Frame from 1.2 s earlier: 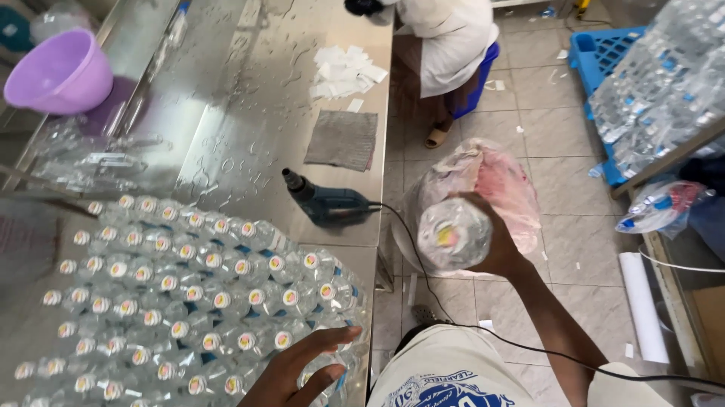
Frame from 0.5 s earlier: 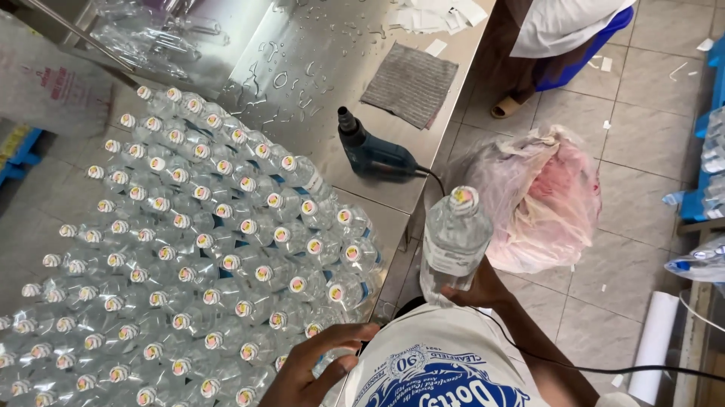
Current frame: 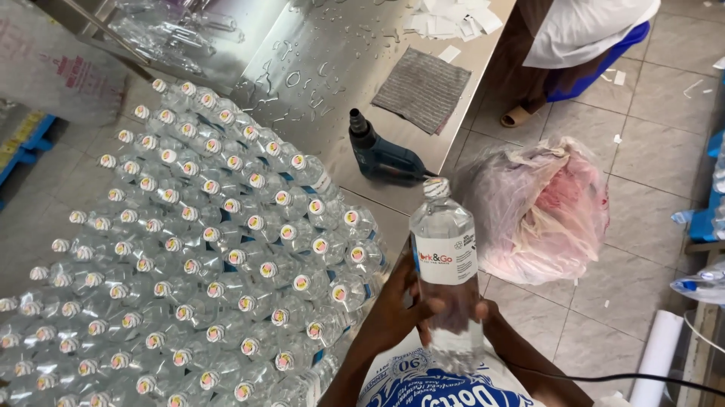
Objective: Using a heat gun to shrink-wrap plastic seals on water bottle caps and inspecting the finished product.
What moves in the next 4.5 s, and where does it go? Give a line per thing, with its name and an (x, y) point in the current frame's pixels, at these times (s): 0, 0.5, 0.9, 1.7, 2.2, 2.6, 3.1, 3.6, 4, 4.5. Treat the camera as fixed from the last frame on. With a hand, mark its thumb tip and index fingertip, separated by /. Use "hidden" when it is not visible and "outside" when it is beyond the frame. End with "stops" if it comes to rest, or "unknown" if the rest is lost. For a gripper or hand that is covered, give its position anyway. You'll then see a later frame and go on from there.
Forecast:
clear water bottle with white and blue label: (446, 271) (428, 256) (424, 256) (419, 255) (413, 270) (406, 289) (218, 335) (93, 217) (59, 185) (110, 197)
left hand: (446, 301)/(431, 241) (445, 272)/(427, 240) (438, 273)/(418, 240) (432, 278)/(388, 216) (407, 270)/(381, 218) (368, 273)/(368, 252) (204, 319)/(169, 300) unknown
right hand: (455, 304)/(426, 266) (449, 272)/(425, 261) (449, 269)/(415, 254) (453, 264)/(412, 246) (467, 270)/(424, 254) (461, 285)/(417, 271) (362, 266)/(337, 238) (455, 186)/(451, 179) (461, 176)/(458, 175) (400, 165)/(400, 161)

